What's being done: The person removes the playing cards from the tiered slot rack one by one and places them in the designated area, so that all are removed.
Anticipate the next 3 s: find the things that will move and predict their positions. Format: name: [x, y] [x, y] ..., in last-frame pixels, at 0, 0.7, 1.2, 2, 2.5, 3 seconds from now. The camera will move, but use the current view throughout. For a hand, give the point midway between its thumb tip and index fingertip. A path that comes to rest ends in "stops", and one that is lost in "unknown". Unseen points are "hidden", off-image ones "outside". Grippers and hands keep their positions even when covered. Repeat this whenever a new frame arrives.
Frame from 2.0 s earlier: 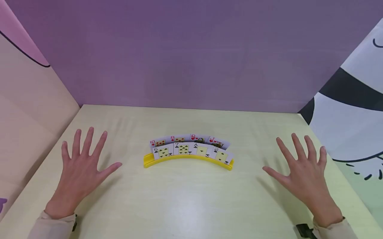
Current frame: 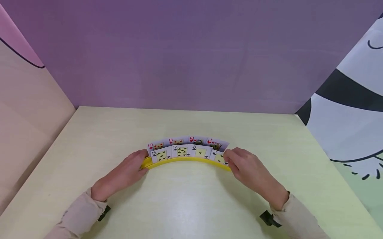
two of spades playing card: [220, 158] [227, 161] [234, 155] [253, 134] [243, 122] [233, 119]
right hand: [233, 160] [242, 161] [248, 157] [265, 135] [253, 120] [242, 117]

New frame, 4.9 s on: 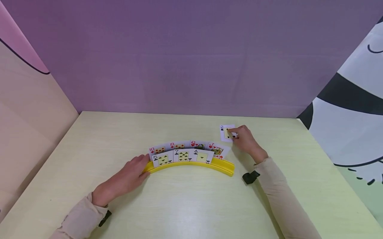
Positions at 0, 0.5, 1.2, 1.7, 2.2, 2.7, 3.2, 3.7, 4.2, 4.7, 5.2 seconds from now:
right hand: [237, 134] [237, 135] [241, 129] [239, 126] [234, 126] [227, 131] [218, 144] [211, 149] [210, 153] [212, 158] [212, 159]

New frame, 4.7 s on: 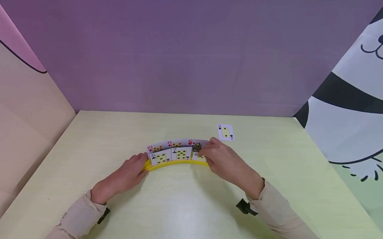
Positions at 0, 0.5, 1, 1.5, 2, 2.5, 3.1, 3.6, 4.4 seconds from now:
ace of clubs playing card: [200, 156] [200, 157] [200, 157] [200, 156] [203, 154] [210, 146] [219, 134] [229, 127] [243, 114]
right hand: [210, 156] [209, 158] [209, 158] [210, 158] [212, 151] [218, 142] [228, 130] [239, 123] [253, 112]

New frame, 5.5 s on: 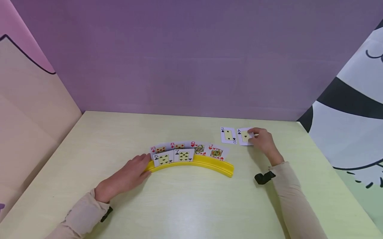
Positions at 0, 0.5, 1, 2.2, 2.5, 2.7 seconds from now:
right hand: [254, 135] [251, 135] [250, 135] [242, 123] [232, 120] [226, 120]

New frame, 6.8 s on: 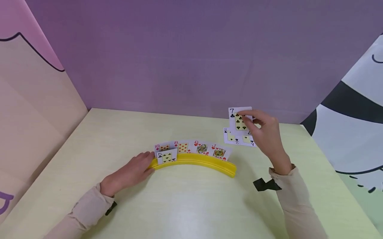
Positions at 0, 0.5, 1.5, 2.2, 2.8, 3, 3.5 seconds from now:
seven of spades playing card: [241, 121] [254, 123] [262, 136] [261, 139] stops
right hand: [247, 117] [261, 120] [269, 134] [267, 138] [266, 138] [266, 138] [264, 133]

